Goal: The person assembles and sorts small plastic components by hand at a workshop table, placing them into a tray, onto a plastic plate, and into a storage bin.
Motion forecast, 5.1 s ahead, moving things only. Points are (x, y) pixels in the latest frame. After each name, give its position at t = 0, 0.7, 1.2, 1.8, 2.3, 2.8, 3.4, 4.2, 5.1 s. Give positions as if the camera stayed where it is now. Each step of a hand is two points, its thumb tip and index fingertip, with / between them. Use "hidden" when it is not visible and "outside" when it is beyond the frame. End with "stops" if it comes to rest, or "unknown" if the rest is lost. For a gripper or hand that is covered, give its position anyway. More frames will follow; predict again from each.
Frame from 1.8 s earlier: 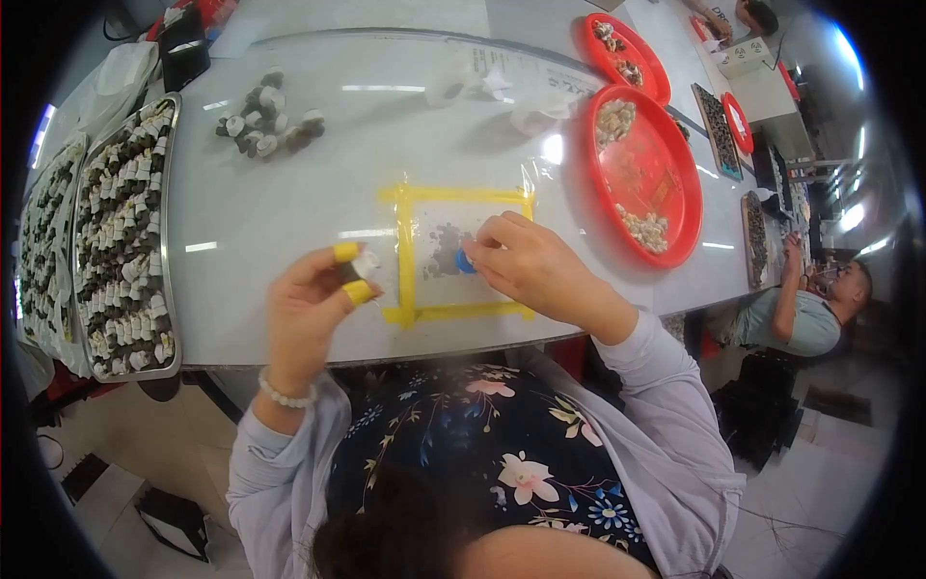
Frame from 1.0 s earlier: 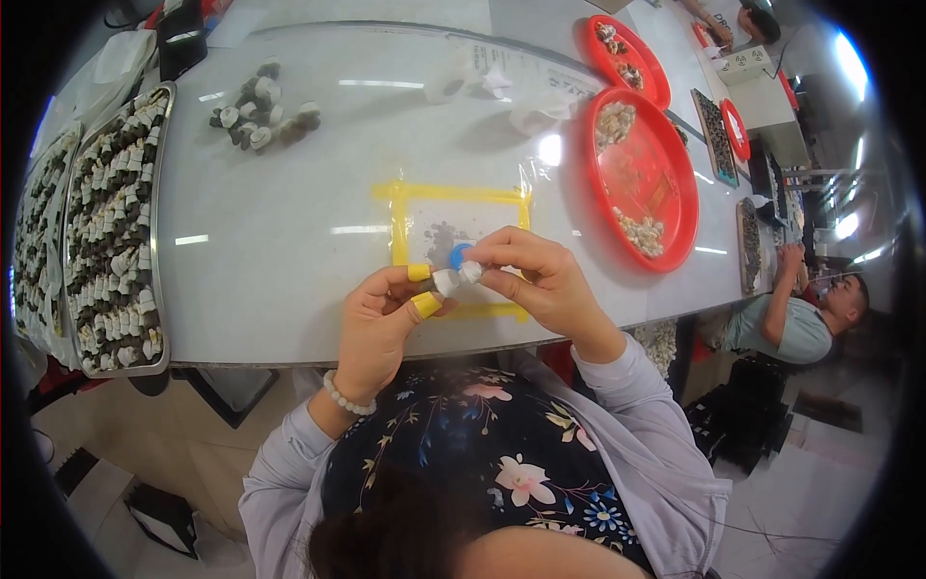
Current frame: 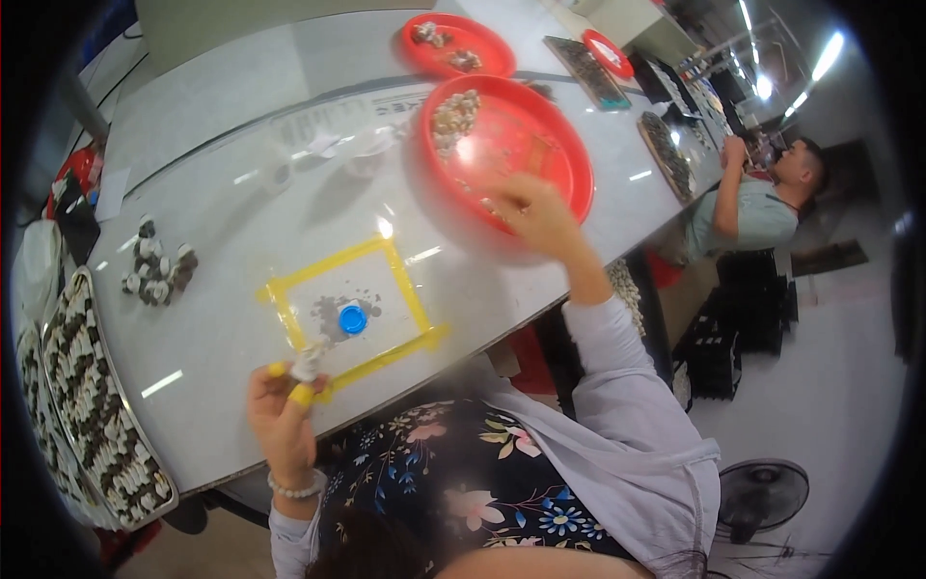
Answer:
dark and white figurine body: (302, 373) (80, 457) (81, 451) hidden hidden hidden hidden hidden hidden
dark and white figurine body: (169, 283) (169, 283) (169, 283) (174, 272) (221, 348) (301, 366) (343, 352) (356, 353) (310, 344)
small white figurine head: hidden (453, 218) (405, 262) (424, 266) (356, 311) (351, 315) (363, 308) (344, 353) (298, 332)
left hand: (304, 390)/(290, 364) (81, 454)/(70, 450) (86, 448)/(72, 440) (180, 317)/(174, 302) (215, 366)/(201, 345) (294, 386)/(282, 353) (321, 376)/(315, 352) (332, 373)/(328, 357) (283, 367)/(288, 349)
right hand: (496, 211)/(483, 188) (463, 226)/(454, 207) (421, 264)/(407, 250) (437, 273)/(423, 252) (375, 314)/(353, 301) (381, 319)/(360, 313) (379, 313)/(356, 296) (361, 355)/(336, 344) (538, 192)/(541, 184)

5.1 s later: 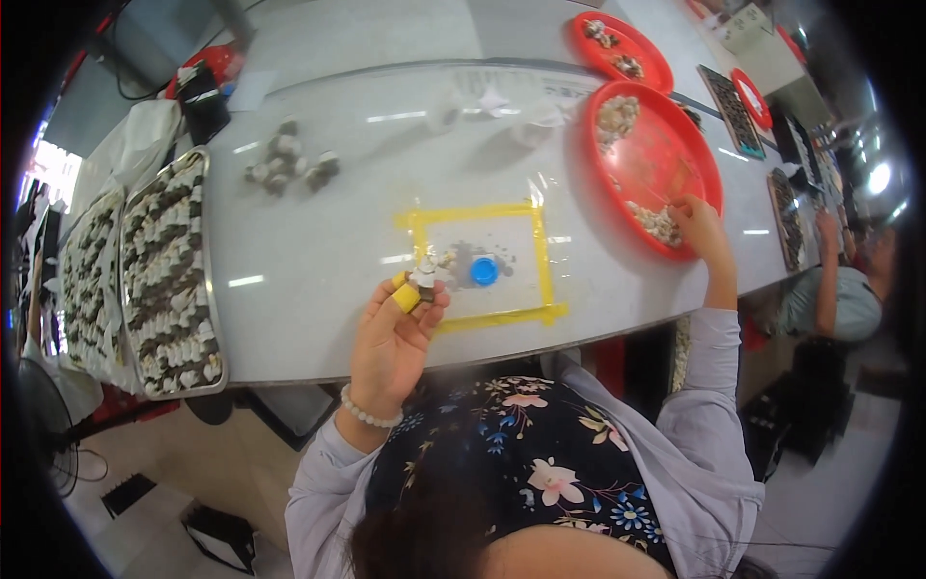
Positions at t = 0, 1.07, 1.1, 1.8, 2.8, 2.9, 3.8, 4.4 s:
dark and white figurine body: (422, 282) (391, 299) (391, 301) (420, 313) (179, 286) (142, 283) hidden hidden
small white figurine head: (427, 263) (394, 286) (393, 287) (438, 321) hidden hidden hidden hidden
dark and white figurine body: (276, 184) (276, 184) (276, 184) (276, 184) hidden hidden hidden (351, 275)
left hand: (400, 292)/(411, 277) (355, 310)/(379, 291) (355, 313)/(380, 294) (409, 325)/(412, 298) (169, 305)/(151, 299) (134, 298)/(126, 295) (271, 209)/(261, 182) (336, 248)/(365, 242)
right hand: (672, 211)/(676, 204) (439, 312)/(410, 271) (429, 320)/(398, 283) (449, 328)/(431, 302) (475, 270)/(450, 242) (489, 265)/(464, 237) (658, 206)/(659, 187) (656, 185)/(656, 178)

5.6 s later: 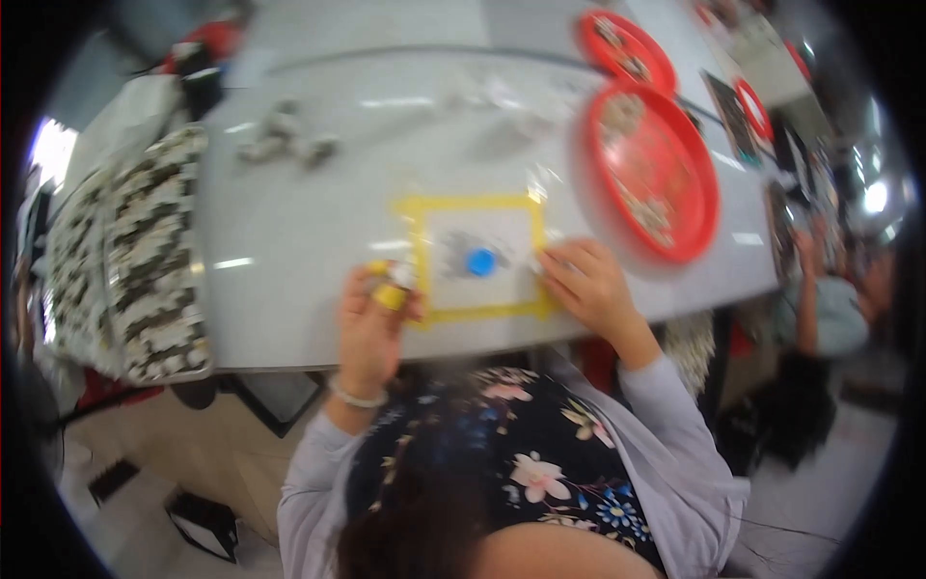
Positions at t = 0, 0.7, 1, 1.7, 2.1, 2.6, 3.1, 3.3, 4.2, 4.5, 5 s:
dark and white figurine body: (394, 278) (407, 294) (413, 292) (414, 296) (417, 293) (416, 302) (404, 281) (404, 289) (418, 290) (443, 288) (446, 291)
small white figurine head: (537, 265) (535, 261) (535, 264) (522, 251) (528, 253) (517, 256) (493, 246) (489, 264) (501, 259) (502, 266) (501, 266)
left hand: (388, 285)/(391, 264) (425, 288)/(427, 269) (425, 291)/(427, 270) (416, 292)/(421, 274) (405, 290)/(412, 274) (406, 296)/(412, 282) (402, 291)/(404, 272) (403, 296)/(405, 276) (421, 303)/(423, 279) (443, 299)/(449, 277) (440, 306)/(444, 283)
right hand: (556, 279)/(550, 262) (551, 272)/(543, 260) (547, 275)/(542, 263) (534, 262)/(530, 242) (538, 266)/(534, 243) (530, 268)/(525, 245) (509, 254)/(500, 236) (506, 271)/(494, 255) (515, 269)/(503, 247) (512, 275)/(500, 253) (514, 278)/(505, 255)

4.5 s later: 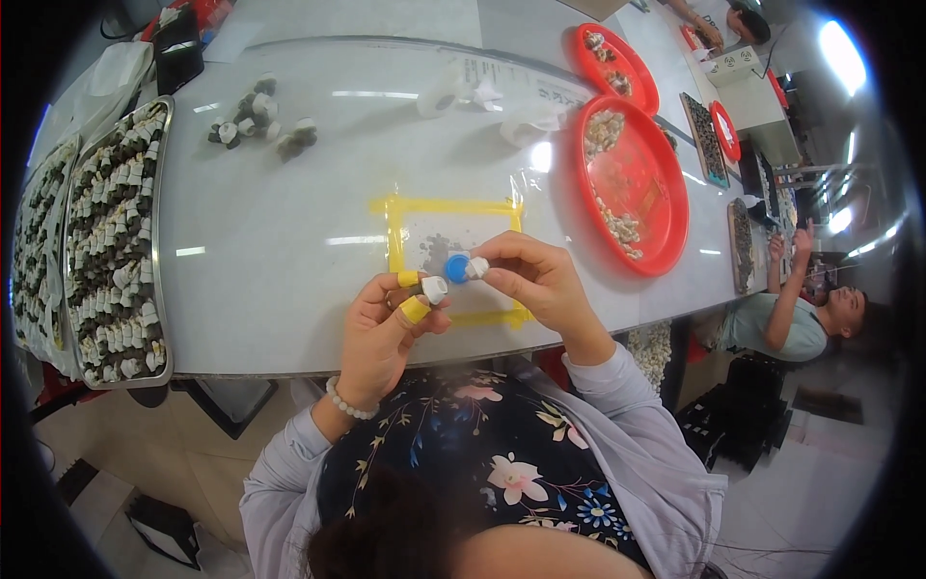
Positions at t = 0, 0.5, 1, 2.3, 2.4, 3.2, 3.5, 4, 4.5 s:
dark and white figurine body: (427, 291) (423, 297) (418, 298) (424, 294) (427, 294) (431, 299) (418, 303) (416, 298) (134, 251)
small white figurine head: (477, 268) (476, 268) (461, 268) (475, 257) (481, 251) (447, 290) (436, 294) (433, 284) (137, 227)
left hand: (416, 300)/(422, 277) (411, 307)/(415, 283) (406, 310)/(411, 286) (413, 303)/(412, 279) (416, 307)/(417, 282) (422, 310)/(423, 287) (410, 313)/(410, 298) (409, 311)/(402, 277) (143, 270)/(126, 251)
right hand: (488, 277)/(475, 254) (489, 281)/(481, 257) (472, 279)/(466, 264) (486, 268)/(480, 247) (490, 264)/(482, 243) (464, 299)/(446, 274) (451, 302)/(435, 280) (635, 219)/(635, 207) (627, 211)/(626, 205)

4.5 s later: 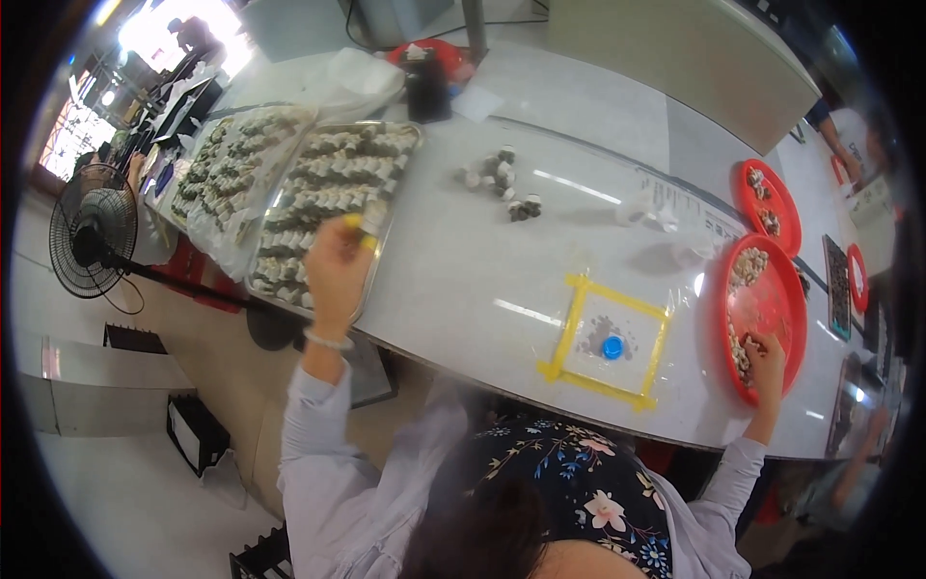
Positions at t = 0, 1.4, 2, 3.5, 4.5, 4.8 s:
dark and white figurine body: (517, 211) (517, 211) (510, 237) (566, 336) (599, 349) (597, 355)
small white figurine head: hidden (697, 350) (619, 347) (606, 347) (619, 350) (610, 354)
left hand: (369, 241)/(360, 221) (456, 256)/(450, 224) (501, 248)/(508, 221) (550, 340)/(562, 323) (587, 354)/(596, 341) (585, 362)/(592, 346)
right hand: (751, 342)/(752, 337) (701, 354)/(699, 337) (626, 358)/(623, 342) (612, 358)/(610, 340) (624, 356)/(619, 340) (616, 365)/(614, 343)

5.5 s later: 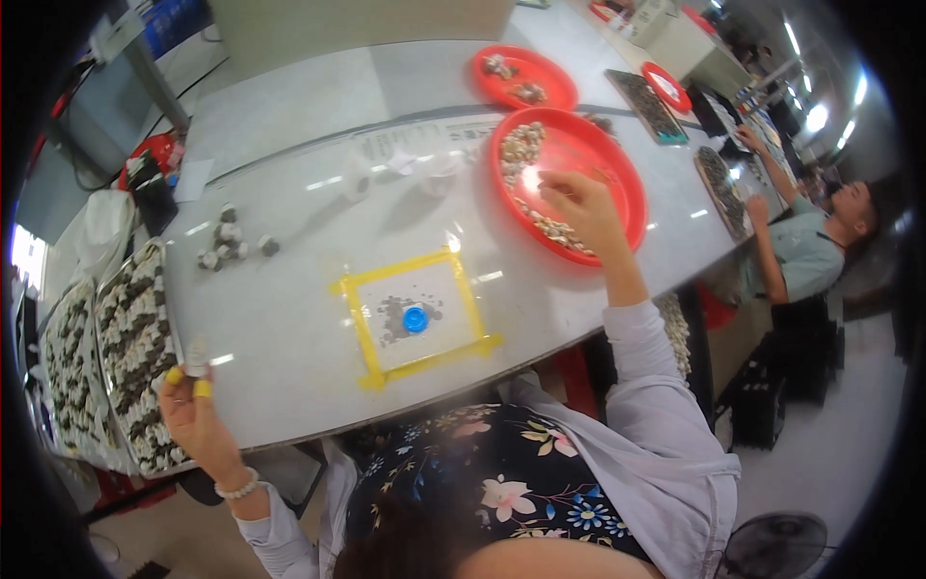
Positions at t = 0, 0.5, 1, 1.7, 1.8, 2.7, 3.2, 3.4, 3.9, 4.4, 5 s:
dark and white figurine body: (192, 372) (122, 416) (137, 416) hidden hidden hidden hidden hidden hidden hidden hidden
translucent glue bottle wrapped in white tissue: (438, 181) (464, 173) (445, 140) (470, 236) (466, 254) (469, 312) (466, 309) (466, 308) (490, 296) (451, 169) (441, 173)
left hand: (199, 383)/(182, 366) (129, 415)/(116, 408) (140, 415)/(130, 403) (318, 368)/(305, 347) (319, 367)/(306, 346) unknown
right hand: (541, 195)/(537, 180) (453, 183)/(465, 149) (459, 138)/(454, 122) (463, 238)/(446, 200) (460, 265)/(445, 230) (486, 314)/(480, 293) (487, 311)/(480, 290) (487, 310)/(481, 290) (493, 307)/(481, 277) (441, 178)/(444, 154) (497, 256)/(499, 205)

